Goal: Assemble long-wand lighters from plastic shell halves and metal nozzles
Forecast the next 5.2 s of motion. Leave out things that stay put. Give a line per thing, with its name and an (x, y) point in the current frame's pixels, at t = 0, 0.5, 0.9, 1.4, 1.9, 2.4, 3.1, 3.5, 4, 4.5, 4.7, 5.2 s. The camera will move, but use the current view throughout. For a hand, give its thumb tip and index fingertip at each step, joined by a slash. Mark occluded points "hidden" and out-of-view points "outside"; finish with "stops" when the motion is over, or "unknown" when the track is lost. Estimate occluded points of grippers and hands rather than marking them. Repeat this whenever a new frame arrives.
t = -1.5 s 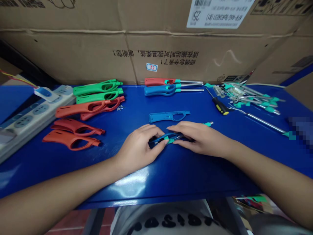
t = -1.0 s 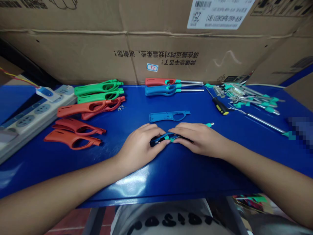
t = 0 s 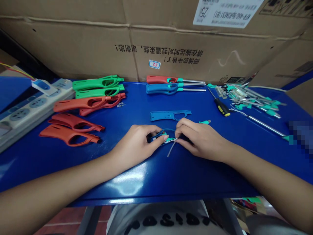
blue plastic lighter shell half: (159, 134) (159, 134) (159, 137) (157, 145) (159, 144) (157, 145) (157, 146) (157, 145) (156, 145) (157, 146) (157, 145) (160, 148)
metal nozzle wand with teal fittings: (190, 131) (190, 130) (190, 129) (191, 132) (193, 134) stops
left hand: (168, 137)/(166, 140) (168, 137)/(166, 138) (168, 140)/(166, 139) (166, 146)/(174, 132) (162, 149)/(172, 137) (159, 145)/(168, 142) (161, 146)/(170, 143) (165, 142)/(172, 141) (164, 140)/(171, 142) (164, 144)/(171, 146) (165, 144)/(171, 141) (172, 149)/(177, 135)
right hand: (178, 139)/(178, 138) (178, 147)/(176, 141) (179, 141)/(177, 138) (174, 145)/(172, 140) (174, 145)/(172, 142) (173, 144)/(172, 140) (174, 142)/(173, 143) (174, 144)/(174, 144) (174, 142)/(175, 144) (174, 143)/(175, 145) (175, 141)/(175, 143) (172, 143)/(175, 146)

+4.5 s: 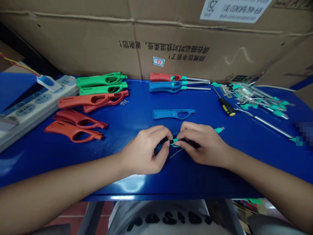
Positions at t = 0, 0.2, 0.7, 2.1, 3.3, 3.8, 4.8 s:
blue plastic lighter shell half: (160, 144) (160, 144) (163, 146) (163, 137) (165, 136) stops
left hand: (167, 142)/(174, 144) (168, 142)/(174, 140) (175, 148)/(181, 134) (169, 142)/(180, 133) (166, 141)/(173, 132) (166, 141)/(173, 133) (166, 140)/(172, 137)
right hand: (177, 142)/(179, 143) (178, 140)/(178, 142) (176, 142)/(178, 144) (184, 139)/(183, 129) (201, 134)/(198, 135) (198, 133)/(200, 136) (188, 139)/(187, 135)

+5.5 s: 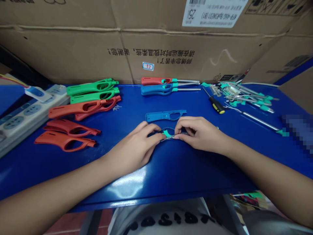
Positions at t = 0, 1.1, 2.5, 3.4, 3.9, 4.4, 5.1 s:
left hand: (158, 142)/(167, 139) (156, 146)/(165, 140) (157, 147)/(164, 140) (155, 148)/(167, 140) (154, 144)/(168, 140) (156, 145)/(165, 136) (158, 145)/(165, 136)
right hand: (175, 136)/(178, 137) (177, 140)/(180, 142) (176, 137)/(175, 141) (179, 143)/(176, 142) (193, 112)/(191, 116) (220, 94)/(220, 93) (218, 96)/(218, 90)

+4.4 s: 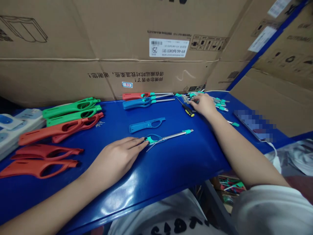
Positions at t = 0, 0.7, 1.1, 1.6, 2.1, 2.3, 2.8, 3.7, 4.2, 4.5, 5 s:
blue plastic lighter shell half: (147, 142) (145, 142) (145, 142) (139, 145) stops
clear lighter fuel tank: hidden (188, 99) (187, 99) (171, 100) (135, 134) (131, 135) (137, 139) (138, 145) stops
left hand: (141, 152)/(149, 143) (142, 152)/(148, 143) (141, 149)/(148, 142) (142, 138)/(146, 133) (138, 132)/(141, 131) (138, 132)/(135, 133) (145, 141)/(143, 138) (145, 145)/(148, 139) (146, 146)/(149, 137) (146, 146)/(149, 136) (148, 148)/(149, 137)
right hand: (189, 102)/(190, 101) (188, 104)/(188, 99) (188, 103)/(186, 103) (174, 102)/(168, 98) (153, 149)/(142, 141) (155, 154)/(151, 151) (155, 148)/(156, 148) (155, 145)/(150, 147) (155, 140)/(149, 143) (155, 140)/(149, 143) (153, 140)/(153, 142)

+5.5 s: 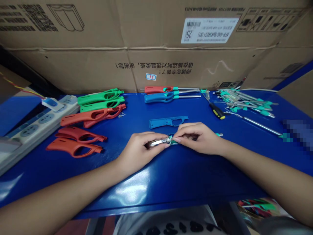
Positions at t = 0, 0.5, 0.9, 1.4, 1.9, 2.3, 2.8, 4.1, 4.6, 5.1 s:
clear lighter fuel tank: (159, 142) (160, 143) (163, 141) (165, 140) (165, 142) (166, 141) (163, 138) (163, 139) (158, 139) (154, 143)
left hand: (168, 146)/(171, 139) (170, 145)/(172, 140) (170, 145)/(171, 138) (169, 142)/(171, 143) (169, 142)/(171, 143) (168, 140)/(170, 143) (169, 141)/(170, 136) (169, 141)/(171, 136) (165, 141)/(165, 136) (161, 146)/(164, 142)
right hand: (175, 141)/(173, 143) (175, 140)/(173, 144) (174, 136)/(175, 138) (175, 135)/(175, 139) (175, 138)/(176, 141) (173, 140)/(177, 141) (174, 135)/(176, 137) (171, 139)/(176, 139) (175, 126)/(175, 133) (177, 126)/(174, 130)

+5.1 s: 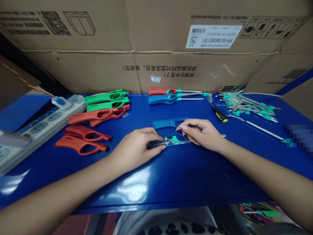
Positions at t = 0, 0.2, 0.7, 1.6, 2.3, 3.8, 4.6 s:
blue plastic lighter shell half: (164, 142) (164, 142) (160, 142) (161, 143) (160, 142) (166, 136) (169, 138)
metal nozzle wand with teal fittings: (197, 140) (197, 140) (196, 138) (194, 137) (196, 137) (191, 136) (197, 135)
blue plastic lighter shell cover half: (170, 123) (170, 123) (170, 123) (170, 123) (170, 123) (172, 123) (171, 132)
left hand: (164, 147)/(167, 142) (163, 144)/(167, 144) (163, 145)/(166, 145) (160, 146)/(160, 146) (160, 145)/(158, 141) (163, 141)/(171, 140) (160, 139)/(165, 128)
right hand: (180, 127)/(177, 131) (179, 129)/(177, 133) (181, 150)/(168, 146) (182, 151)/(167, 148) (180, 156)/(167, 149) (189, 126)/(185, 125) (182, 139)/(177, 125)

